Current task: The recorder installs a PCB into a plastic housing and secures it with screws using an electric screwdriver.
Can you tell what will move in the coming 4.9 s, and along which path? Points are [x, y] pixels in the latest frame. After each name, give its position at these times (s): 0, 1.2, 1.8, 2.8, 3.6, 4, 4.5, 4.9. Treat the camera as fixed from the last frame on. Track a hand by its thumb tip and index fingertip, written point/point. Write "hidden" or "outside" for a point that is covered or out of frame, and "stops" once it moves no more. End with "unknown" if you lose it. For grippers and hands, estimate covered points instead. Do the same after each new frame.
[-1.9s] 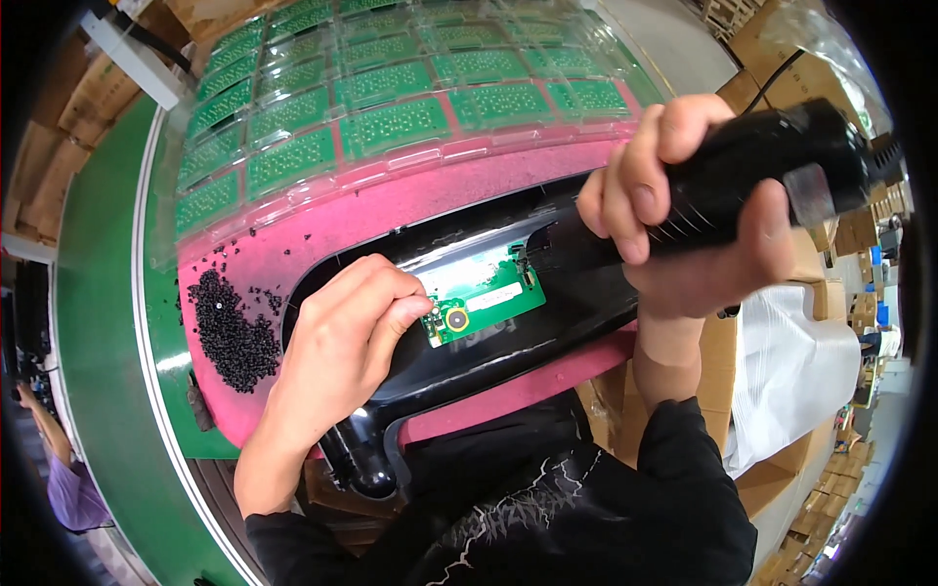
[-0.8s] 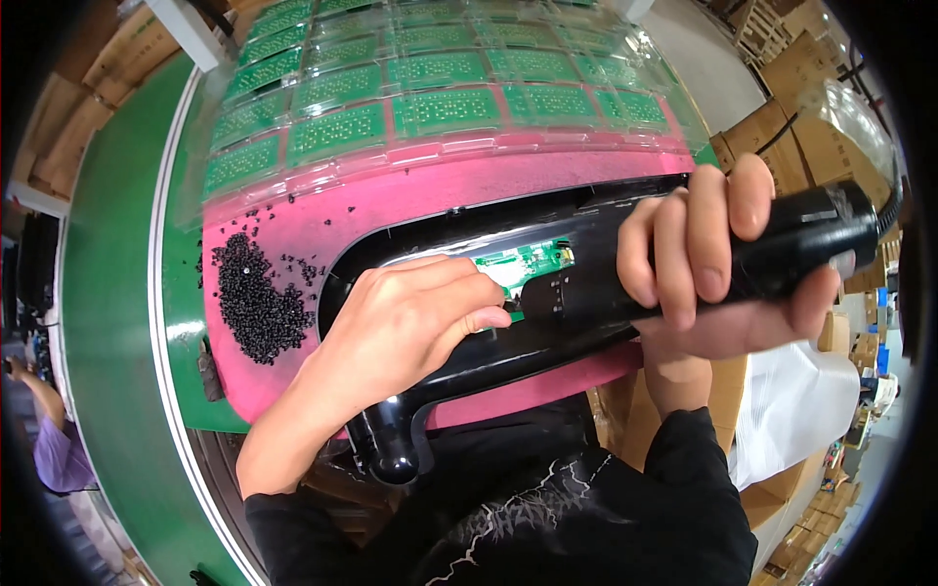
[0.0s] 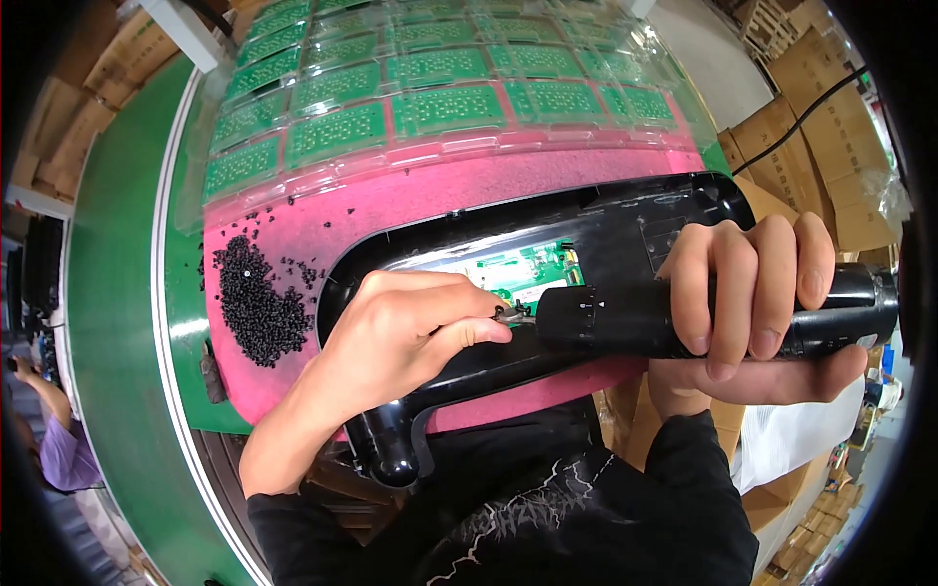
black electric screwdriver: [711, 315] [647, 267] [673, 303] [702, 317] [694, 325] [691, 324] [677, 279] [607, 211]
left hand: [503, 335]/[486, 315] [449, 284]/[432, 276] [487, 330]/[478, 311] [495, 344]/[466, 313] [490, 335]/[465, 310] [486, 331]/[471, 308] [455, 283]/[441, 272] [440, 288]/[425, 272]
right hand: [854, 373]/[813, 292] [773, 319]/[638, 211] [857, 346]/[779, 258] [849, 389]/[802, 291] [837, 413]/[796, 307] [838, 413]/[798, 304] [813, 358]/[679, 223] [596, 282]/[516, 171]

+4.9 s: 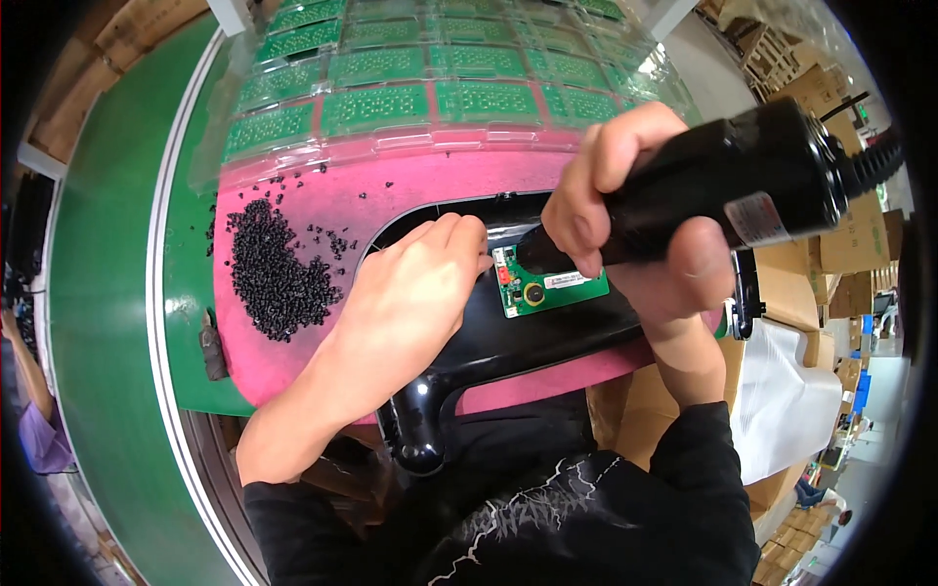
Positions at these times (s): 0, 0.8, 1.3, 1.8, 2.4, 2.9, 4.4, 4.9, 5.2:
black electric screwdriver: [689, 190] [689, 191] [687, 194] [704, 233] [719, 241] [712, 240] [698, 274] [711, 306] [720, 315]
left hand: [476, 268]/[464, 250] [479, 274]/[469, 261] [484, 273]/[474, 258] [499, 287]/[503, 266] [494, 275]/[507, 262] [499, 270]/[495, 256] [491, 275]/[478, 264] [502, 305]/[493, 285] [519, 314]/[508, 292]
right hand: [705, 229]/[598, 156] [719, 219]/[607, 149] [757, 227]/[638, 152] [840, 232]/[761, 164] [829, 253]/[732, 183] [762, 282]/[629, 211] [755, 346]/[640, 241] [804, 403]/[733, 276] [828, 410]/[776, 296]

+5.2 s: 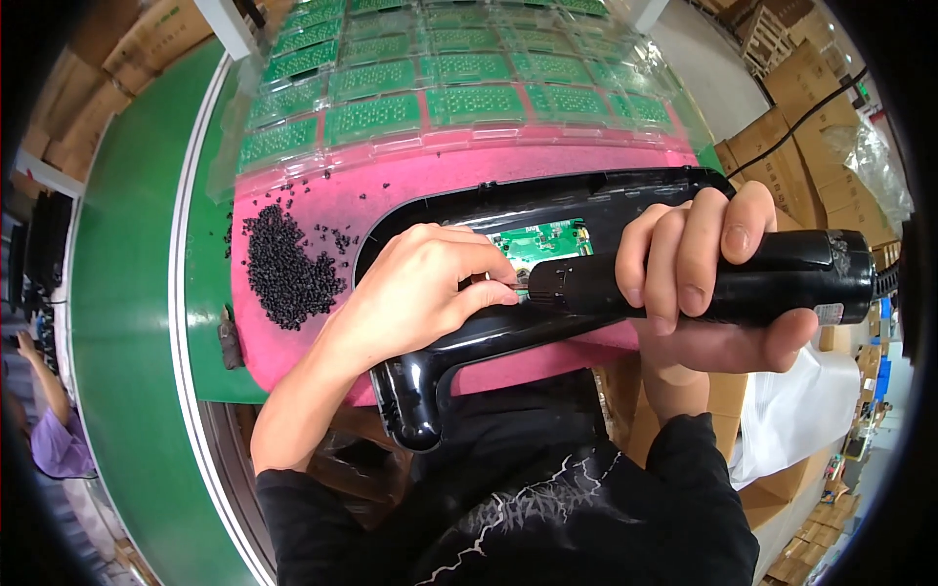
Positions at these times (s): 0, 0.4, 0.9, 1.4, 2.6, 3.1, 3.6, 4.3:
black electric screwdriver: [701, 280] [728, 309] [747, 231] [723, 199] [626, 89] stops
glossy black plastic housing: [539, 264] [539, 264] [539, 264] [539, 264] [554, 275] [488, 247] hidden hidden
green circuit board: [538, 252] [538, 252] [538, 252] [538, 252] [553, 272] [432, 275] hidden hidden
white foam packing sheet: [784, 410] [784, 410] [784, 410] [784, 410] [784, 410] [784, 410] [784, 410] [767, 376]
left hand: [510, 296]/[498, 276] [521, 331]/[514, 289] [603, 525]/[561, 517] [604, 521]/[570, 477] [422, 398]/[401, 415] [352, 522]/[371, 515] [231, 528]/[235, 534] [165, 358]/[164, 329]
right hand: [819, 359]/[741, 243] [832, 398]/[776, 284] [793, 249]/[717, 189] [724, 218]/[664, 173] [673, 165]/[664, 143] outside [612, 541]/[634, 539] [772, 393]/[784, 422]

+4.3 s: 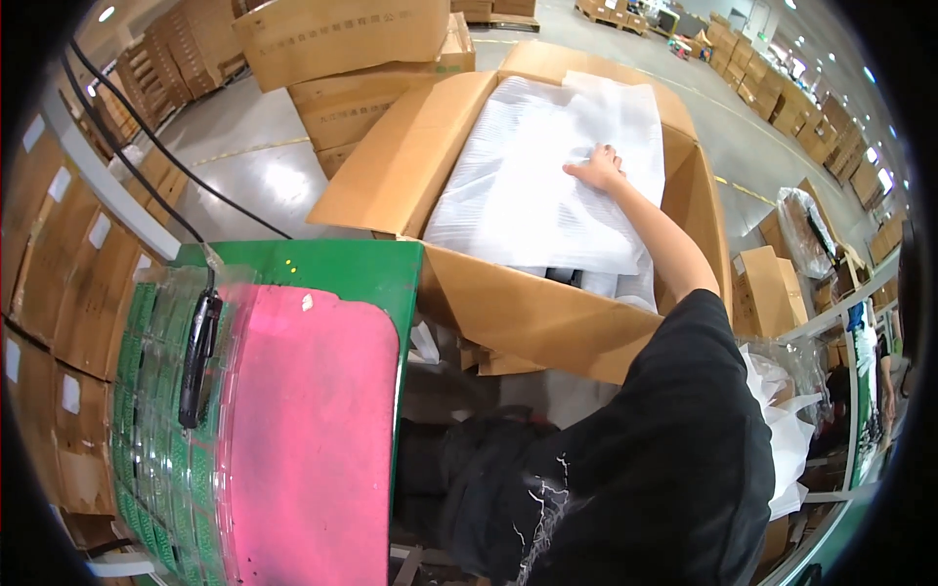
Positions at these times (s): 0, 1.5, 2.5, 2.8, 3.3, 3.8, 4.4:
glossy black plastic housing: hidden [651, 117] [328, 481] [313, 494] [321, 493] stops
green circuit board: hidden hidden hidden hidden [139, 565] [196, 551] [322, 527]
white foam packing sheet: [545, 176] [508, 142] stops
left hand: outside [517, 484]/[498, 454] [290, 519]/[271, 515] [267, 521]/[255, 523] [223, 545]/[191, 559] [255, 543]/[193, 539] [338, 564]/[282, 546]
right hand: [567, 168]/[606, 150] [661, 19]/[645, 30] [248, 531]/[227, 496] [178, 534]/[144, 524] [151, 541]/[100, 481] [207, 521]/[160, 499] [326, 482]/[290, 466]

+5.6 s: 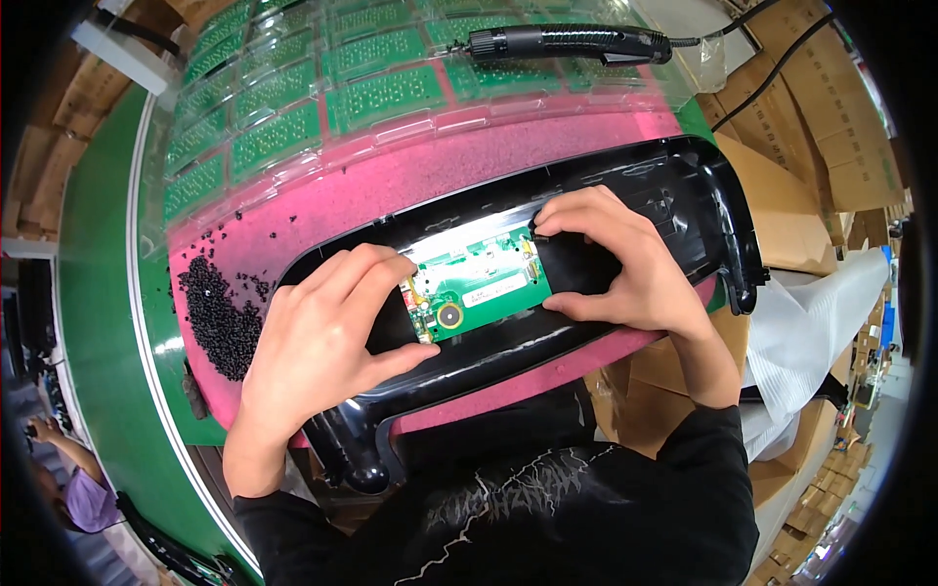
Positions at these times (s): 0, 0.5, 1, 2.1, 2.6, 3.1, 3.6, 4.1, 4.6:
black electric screwdriver: [569, 44] [569, 44] [569, 44] outside [685, 322] [657, 342] [662, 359] [664, 357] [706, 313]
left hand: [418, 347]/[406, 272] [418, 351]/[408, 274] [423, 340]/[411, 275] [256, 283]/[260, 269] [408, 326]/[409, 307] [418, 316]/[405, 291] [412, 316]/[408, 292] [410, 322]/[399, 304] [397, 286]/[391, 267]
right hand: [560, 301]/[545, 231] [555, 296]/[545, 232] [565, 292]/[553, 231] [605, 12]/outside unknown

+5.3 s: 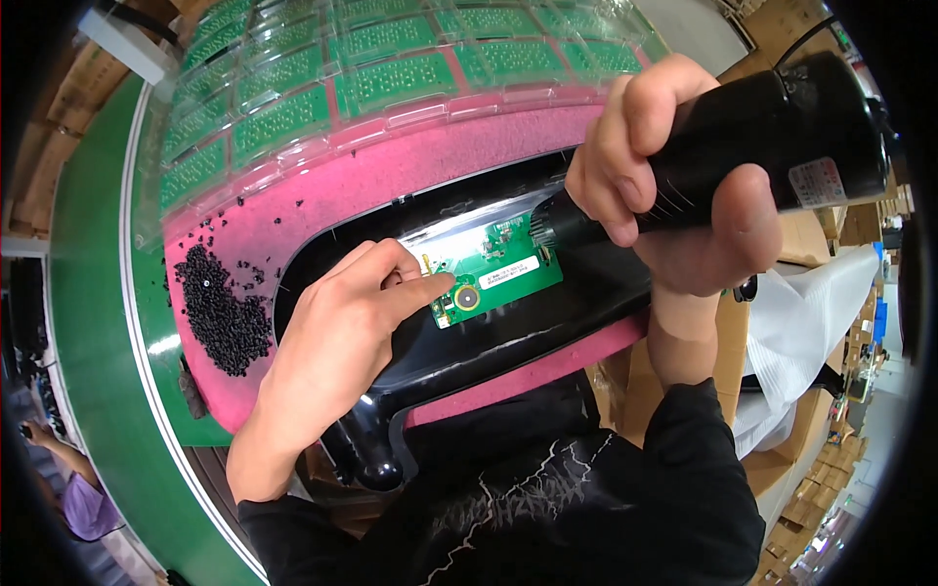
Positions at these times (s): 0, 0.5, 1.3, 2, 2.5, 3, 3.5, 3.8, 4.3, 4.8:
black electric screwdriver: [718, 161] [715, 194] [645, 269] [554, 203] [530, 210] [651, 248] [678, 255] [682, 232] [617, 302] [597, 374]
left hand: [388, 310]/[440, 279] [391, 296]/[432, 266] [423, 283]/[423, 250] [396, 264]/[389, 225] [405, 281]/[404, 248] [439, 292]/[427, 262] [444, 303]/[438, 268] [428, 297]/[425, 288] [410, 251]/[402, 260] [431, 286]/[422, 270]
right hand: [765, 196]/[617, 122] [807, 227]/[678, 128] [849, 415]/[708, 161] [578, 282]/[457, 154] [526, 313]/[436, 160] [891, 318]/[792, 179] [879, 298]/[776, 172] [861, 273]/[692, 162] [656, 431]/[494, 232] [597, 540]/[484, 279]

